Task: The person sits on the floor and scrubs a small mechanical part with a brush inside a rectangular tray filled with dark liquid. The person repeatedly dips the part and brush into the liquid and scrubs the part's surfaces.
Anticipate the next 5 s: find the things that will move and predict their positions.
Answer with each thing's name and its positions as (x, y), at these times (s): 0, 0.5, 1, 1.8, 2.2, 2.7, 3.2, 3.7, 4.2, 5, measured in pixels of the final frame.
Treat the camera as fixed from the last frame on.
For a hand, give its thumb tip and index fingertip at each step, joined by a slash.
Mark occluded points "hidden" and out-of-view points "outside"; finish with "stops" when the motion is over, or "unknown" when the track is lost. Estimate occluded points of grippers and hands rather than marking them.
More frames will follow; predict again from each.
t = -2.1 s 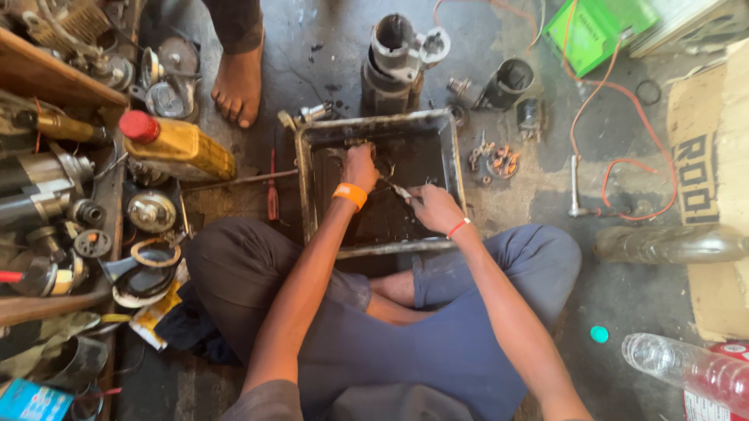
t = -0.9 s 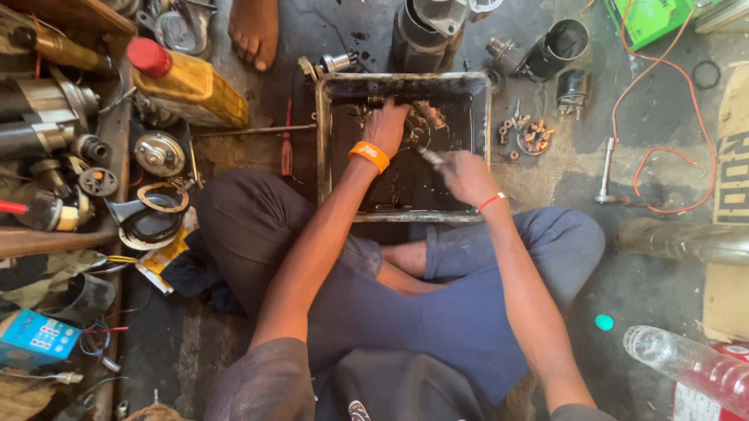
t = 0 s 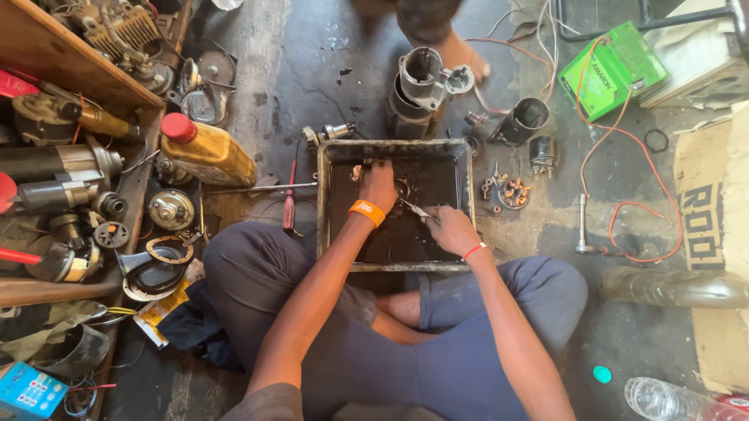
left hand: (388, 186)/(386, 168) (387, 186)/(388, 178) (384, 187)/(385, 171) (388, 187)/(389, 182) (393, 183)/(394, 182) (391, 181)/(391, 182) (382, 190)/(386, 180) (382, 184)/(388, 178) (384, 194)/(381, 182) (385, 189)/(387, 184)

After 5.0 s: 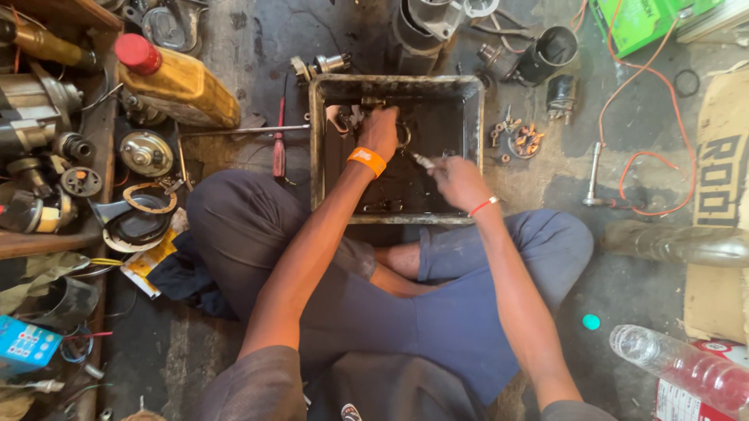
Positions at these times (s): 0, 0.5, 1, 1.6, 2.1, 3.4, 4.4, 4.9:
small cleaning brush: (425, 163) (428, 160) (425, 162) (442, 135) (439, 143) (422, 143) (430, 141) (433, 127)
ring-shaped metal part: (400, 134) (403, 136) (402, 140) (406, 134) (400, 126) (395, 129) (399, 117) (400, 115)
left hand: (391, 125)/(394, 120) (386, 124)/(393, 109) (386, 129)/(390, 121) (400, 145)/(400, 138) (383, 132)/(389, 127) (400, 128)/(398, 127) (384, 121)/(390, 116) (403, 122)/(401, 111)
right hand: (438, 167)/(434, 161) (436, 168)/(437, 161) (434, 169)/(433, 161) (457, 153)/(456, 148) (451, 157)/(449, 153) (444, 157)/(440, 155) (440, 154)/(441, 153) (444, 146)/(445, 137)

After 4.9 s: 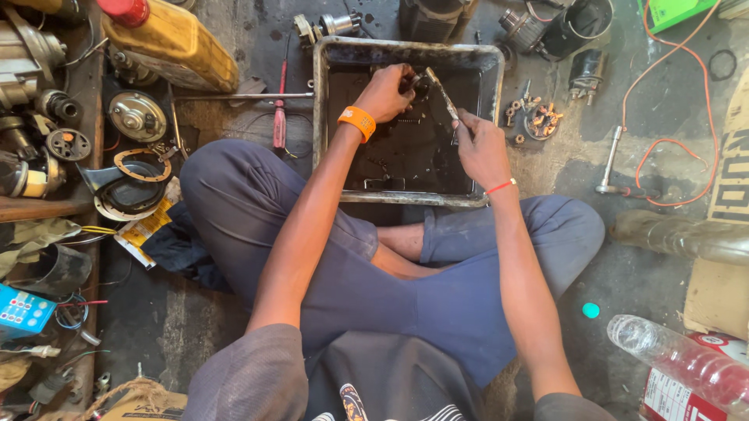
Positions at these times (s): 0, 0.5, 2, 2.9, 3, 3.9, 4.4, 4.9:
small cleaning brush: (446, 99) (438, 103) (447, 108) (431, 102) (428, 106) (438, 94) stops
left hand: (413, 92)/(411, 80) (415, 88)/(418, 88) (414, 92)/(412, 63) (410, 90)/(409, 57) (412, 90)/(409, 57) (410, 89)/(405, 51) (406, 86)/(409, 66) (416, 87)/(408, 62)
right hand: (457, 121)/(459, 110) (457, 122)/(458, 108) (458, 125)/(458, 120) (442, 129)/(443, 112) (441, 129)/(442, 112) (446, 124)/(449, 119) (450, 121)/(450, 116) (448, 121)/(449, 110)

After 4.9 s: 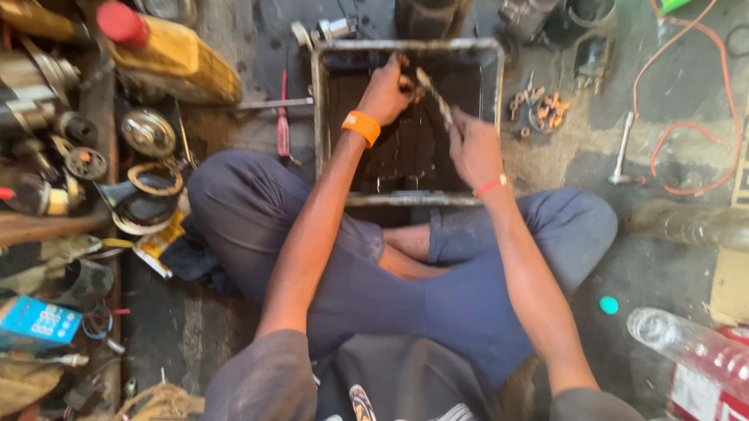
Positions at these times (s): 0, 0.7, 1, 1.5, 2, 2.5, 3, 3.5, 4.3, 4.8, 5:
small cleaning brush: (439, 102) (438, 107) (442, 122) (443, 126) stops
ring-shaped metal part: (408, 83) (411, 88) (410, 90) (417, 98) (416, 96) (415, 100) (416, 101) (415, 105) (420, 92) (413, 103) (414, 104)
left hand: (419, 90)/(409, 65) (419, 94)/(408, 68) (411, 85)/(406, 69) (408, 108)/(424, 69) (411, 109)/(417, 76) (399, 110)/(420, 78) (405, 111)/(430, 76) (404, 101)/(421, 88) (405, 102)/(426, 89) (401, 106)/(416, 93) (404, 107)/(415, 103)
right hand: (450, 124)/(451, 113) (448, 125)/(447, 114) (452, 139)/(451, 137) (452, 137)/(451, 127) (451, 138)/(447, 134) (447, 141)/(445, 135) (447, 141)/(444, 134) (450, 139)/(449, 129) stops

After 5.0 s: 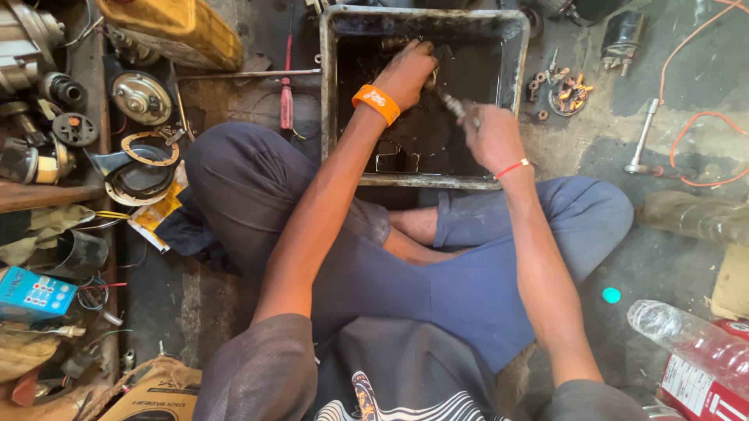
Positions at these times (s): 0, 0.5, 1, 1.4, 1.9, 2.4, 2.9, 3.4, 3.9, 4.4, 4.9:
small cleaning brush: (454, 105) (461, 94) (462, 99) (460, 96) (431, 99) (430, 96) (474, 75) (487, 74) (467, 92) (464, 100) (458, 95)
ring-shaped metal part: (427, 77) (424, 56) stops
small dark forked part: hidden hidden hidden hidden (400, 81) (407, 61) (433, 72) (461, 85) (440, 90) (427, 78) (429, 77)
left hand: (414, 80)/(426, 75) (407, 75)/(419, 59) (408, 92)/(417, 71) (418, 100)/(432, 84) (395, 84)/(392, 76) (401, 85)/(389, 68) (401, 84)/(401, 68) (449, 112)/(467, 88) (429, 94)/(426, 78) (429, 82)/(418, 69) (434, 89)/(425, 74)
right hand: (466, 118)/(463, 103) (479, 116)/(477, 104) (476, 118)/(476, 112) (476, 115)/(476, 108) (443, 117)/(443, 107) (442, 118)/(441, 105) (485, 108)/(482, 95) (497, 104)/(490, 92) (480, 113)/(480, 120) (480, 124)/(473, 120) (468, 116)/(464, 115)

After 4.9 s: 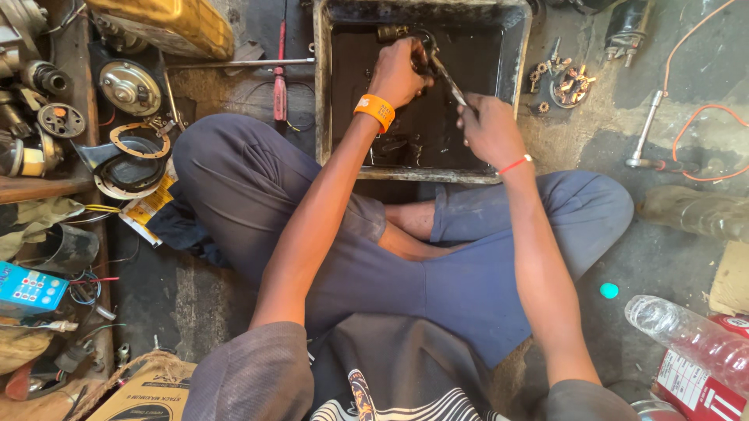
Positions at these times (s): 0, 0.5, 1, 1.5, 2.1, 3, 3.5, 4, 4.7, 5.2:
small cleaning brush: (453, 85) (468, 80) (451, 95) (463, 87) (453, 89) (448, 86) (454, 86) (452, 91) (447, 96) (472, 86)
small dark forked part: (423, 66) (425, 66) (425, 65) (427, 67) (438, 76) (439, 74) (433, 78) (436, 80) (437, 71) (450, 79)
left hand: (428, 79)/(419, 63) (428, 73)/(422, 60) (416, 76)/(414, 34) (423, 76)/(415, 32) (436, 71)/(427, 31) (431, 78)/(425, 42) (430, 81)/(421, 42) (434, 81)/(423, 40) (434, 82)/(422, 48) (445, 94)/(453, 57)
right hand: (463, 108)/(459, 107) (478, 104)/(472, 107) (468, 115)/(463, 103) (481, 110)/(474, 95) (466, 113)/(464, 95) (457, 111)/(457, 102) (467, 112)/(467, 100) (464, 119)/(465, 104) (457, 122)/(460, 116) (484, 113)/(482, 115)

